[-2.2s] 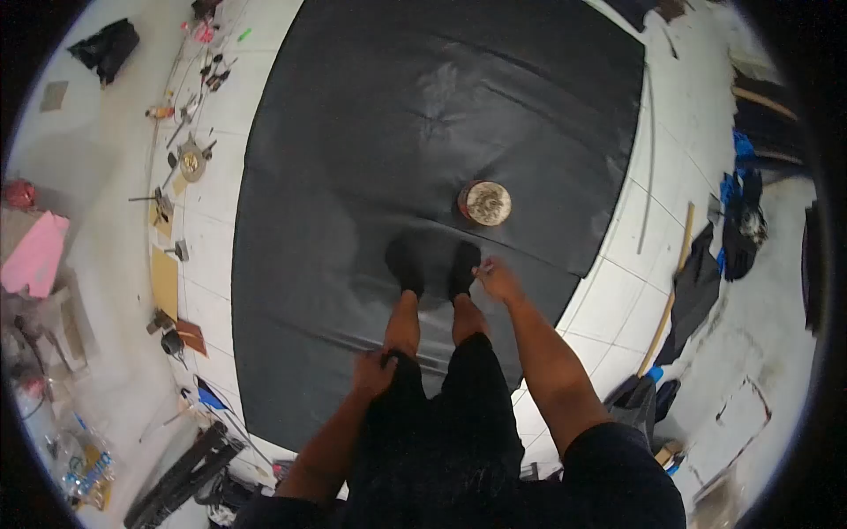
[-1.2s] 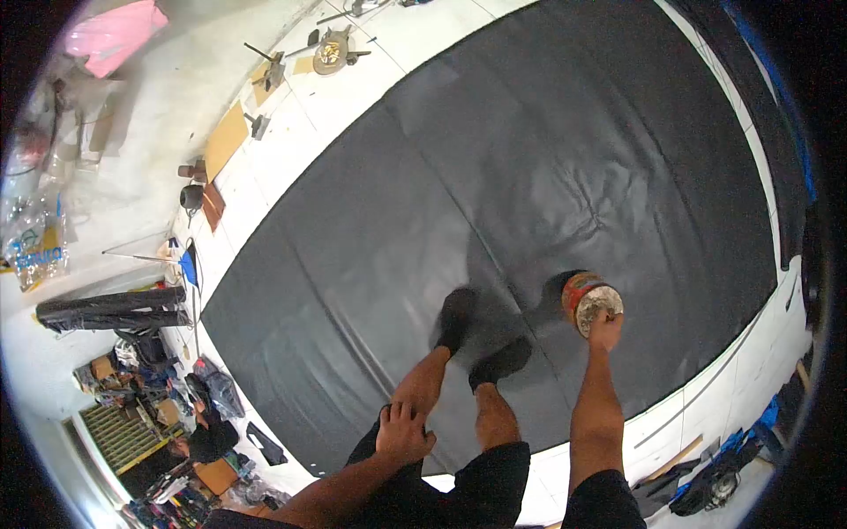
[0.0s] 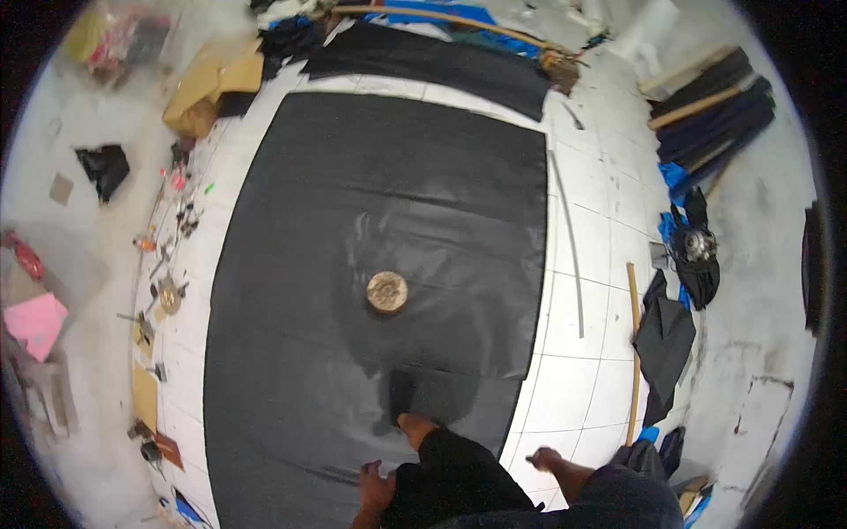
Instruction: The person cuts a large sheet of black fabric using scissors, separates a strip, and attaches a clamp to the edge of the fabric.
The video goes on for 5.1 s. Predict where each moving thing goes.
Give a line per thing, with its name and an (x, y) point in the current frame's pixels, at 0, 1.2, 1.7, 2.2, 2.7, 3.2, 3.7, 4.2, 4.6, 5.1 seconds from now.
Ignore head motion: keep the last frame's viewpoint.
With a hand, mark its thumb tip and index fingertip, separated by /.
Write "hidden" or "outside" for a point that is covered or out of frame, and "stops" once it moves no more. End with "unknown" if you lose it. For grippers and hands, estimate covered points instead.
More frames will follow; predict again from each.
black-handled scissors: (573, 116) (573, 116) (573, 116) (573, 116) (573, 117) (596, 127) (655, 173) (639, 304) (629, 432) (618, 434)
left hand: (393, 473)/(377, 461) (628, 348)/(612, 347) (626, 214)/(612, 215) (657, 141)/(647, 136) (660, 142)/(649, 136) (658, 139)/(650, 140) (690, 299)/(683, 308) (683, 379)/(674, 387) (655, 451)/(647, 453) (656, 459)/(660, 456)
right hand: (521, 455)/(535, 459) (674, 385)/(670, 391) (683, 265)/(683, 272) (612, 142)/(613, 147) (575, 128)/(579, 128) (610, 135)/(609, 135) (667, 182)/(668, 176) (657, 310)/(653, 290) (661, 409)/(648, 403) (650, 429)/(648, 422)

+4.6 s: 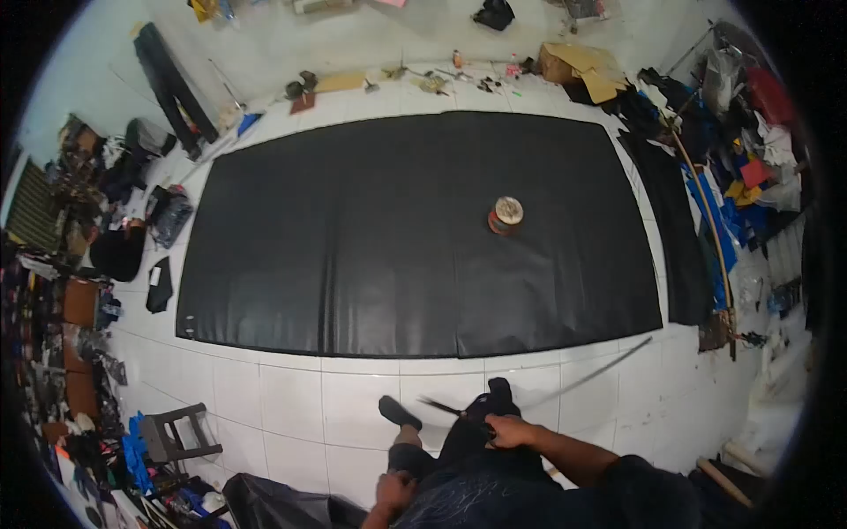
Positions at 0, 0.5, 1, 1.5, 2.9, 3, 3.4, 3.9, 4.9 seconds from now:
black-handled scissors: (457, 411) (440, 423) (469, 358) (463, 382) (456, 370) stops
large black fabric sheet: (417, 235) (417, 235) (417, 235) (447, 320) stops
left hand: (418, 479)/(413, 471) (392, 504)/(395, 513) (427, 355)/(422, 358) (429, 349)/(428, 350) (444, 353)/(445, 357) (445, 354)/(445, 357) (445, 353)/(445, 356) (445, 353)/(445, 356) (444, 364)/(443, 355)
right hand: (488, 445)/(491, 426) (453, 455)/(459, 453) (464, 369)/(466, 370) (458, 396)/(458, 398) (447, 399)/(448, 395) (447, 396)/(449, 393) (453, 381)/(452, 387) stops

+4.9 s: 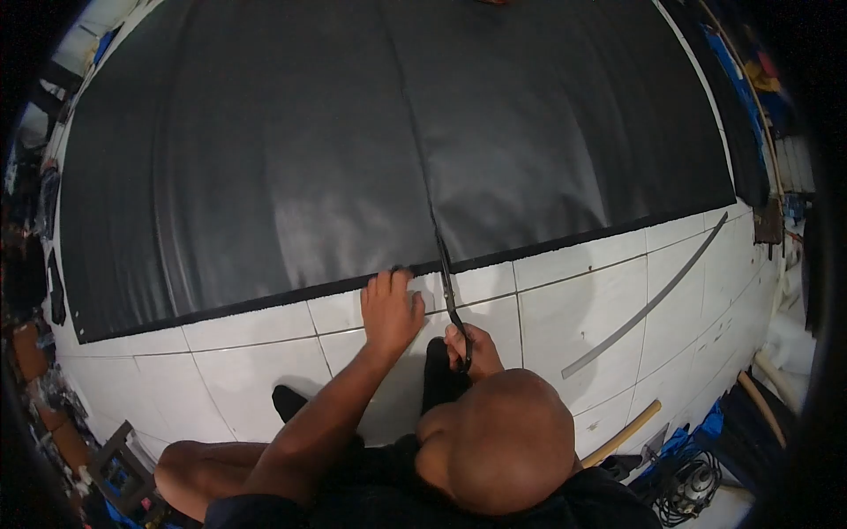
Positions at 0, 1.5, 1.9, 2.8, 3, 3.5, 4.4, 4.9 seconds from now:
black-handled scissors: (449, 294) (441, 252) (440, 252) (435, 216) (433, 204) (430, 194) (421, 150) (420, 146)
large black fabric sheet: (384, 132) (374, 107) (368, 105) (367, 101) (371, 102) (367, 96) (357, 79) (355, 74)
left hand: (417, 294)/(409, 273) (408, 265)/(410, 255) (405, 266)/(407, 255) (402, 267)/(401, 254) (401, 269)/(401, 255) (401, 273)/(401, 252) stops
right hand: (449, 325)/(449, 343) (433, 281)/(438, 300) (432, 281)/(438, 301) (429, 233)/(432, 261) (423, 221)/(435, 255) (424, 212)/(429, 243) (414, 166)/(421, 198) (410, 159)/(420, 189)

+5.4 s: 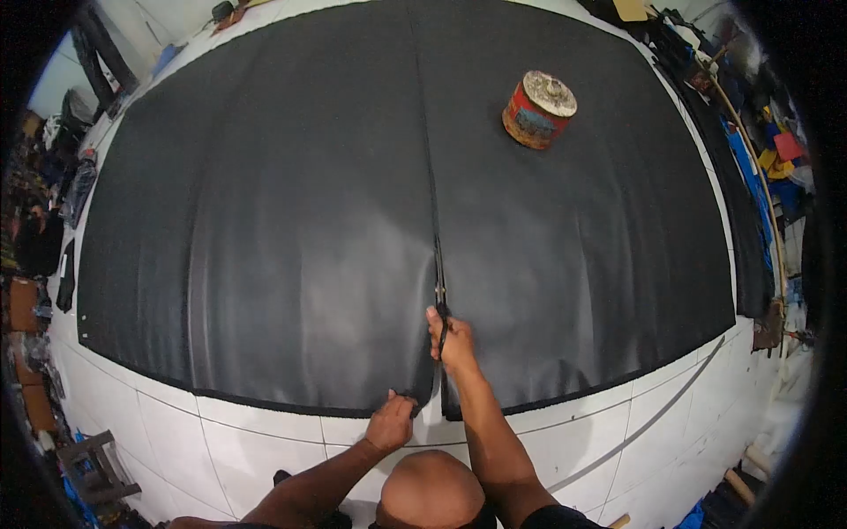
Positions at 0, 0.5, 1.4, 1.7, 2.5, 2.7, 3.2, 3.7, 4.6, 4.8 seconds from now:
black-handled scissors: (439, 291) (442, 294) (438, 277) (436, 249) (438, 244) (437, 239) (436, 232) (434, 218) (433, 199) (432, 195)
left hand: (405, 414)/(412, 404) (441, 424)/(439, 389) (446, 424)/(441, 388) (445, 427)/(441, 389) (445, 428)/(441, 389) (445, 428)/(441, 388) (444, 429)/(440, 389) (444, 430)/(441, 388) (415, 253)/(394, 228) (406, 230)/(388, 210)
right hand: (430, 308)/(435, 332) (438, 304)/(435, 331) (426, 288)/(433, 310) (425, 256)/(430, 284) (430, 251)/(433, 279) (425, 245)/(433, 271) (424, 236)/(432, 264) (422, 221)/(431, 250) (417, 207)/(428, 231) (418, 206)/(426, 231)

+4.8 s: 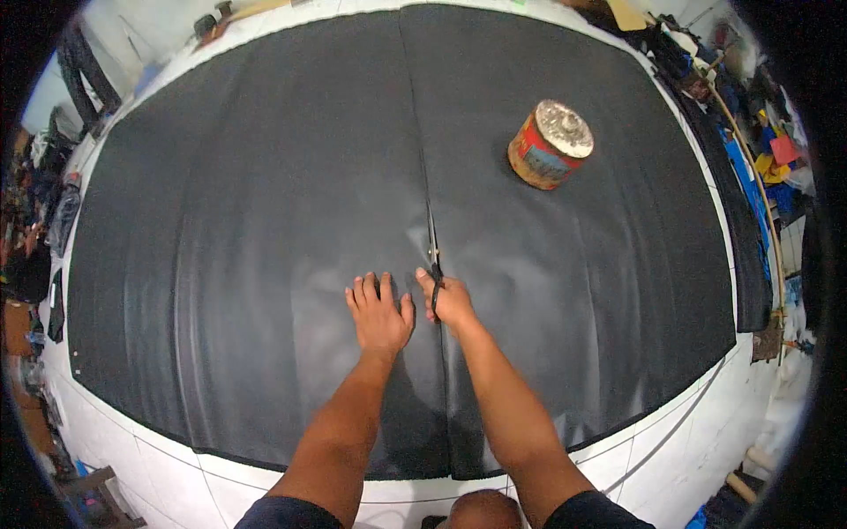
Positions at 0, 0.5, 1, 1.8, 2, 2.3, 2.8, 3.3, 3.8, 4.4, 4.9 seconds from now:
black-handled scissors: (434, 257) (434, 244) (434, 239) (430, 198) (427, 181) (428, 180) (424, 162) (423, 132) (417, 102) (414, 87) (411, 81)
left hand: (405, 296)/(384, 274) (404, 292)/(384, 271) (403, 302)/(384, 278) (406, 302)/(386, 279) (405, 301)/(385, 276) (405, 302)/(386, 277) (403, 301)/(384, 275) (404, 297)/(385, 272) (407, 300)/(386, 279) (407, 275)/(385, 259) (377, 97)/(364, 94)
right hand: (419, 270)/(428, 297) (425, 262)/(433, 287) (423, 259)/(431, 280) (419, 210)/(428, 235) (418, 193)/(426, 216) (417, 193)/(426, 216) (414, 169)/(421, 193) (412, 138)/(422, 164) (407, 100)/(415, 126) (399, 84)/(409, 104) (400, 82)/(408, 104)

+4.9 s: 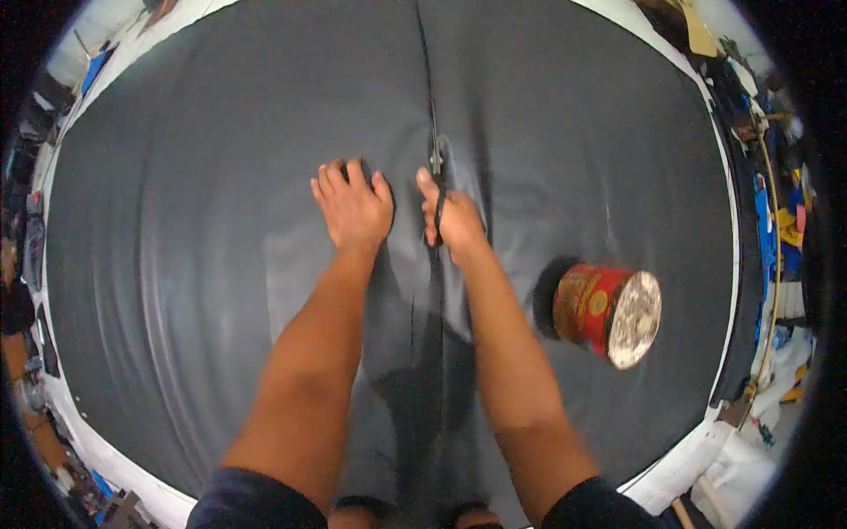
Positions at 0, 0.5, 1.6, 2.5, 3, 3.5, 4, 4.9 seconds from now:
black-handled scissors: (437, 169) (436, 147) (426, 56) (419, 11) outside outside outside (510, 348)
left hand: (374, 178)/(353, 166) (375, 174)/(355, 159) (376, 176)/(355, 158) (376, 180)/(355, 162) (376, 181)/(354, 165) (376, 174)/(355, 161) (376, 179)/(355, 162) (357, 210)/(330, 182)
right hand: (419, 177)/(427, 213) (421, 156)/(428, 194) (413, 46)/(423, 80) (405, 2)/(416, 26) outside outside outside (494, 372)/(528, 359)

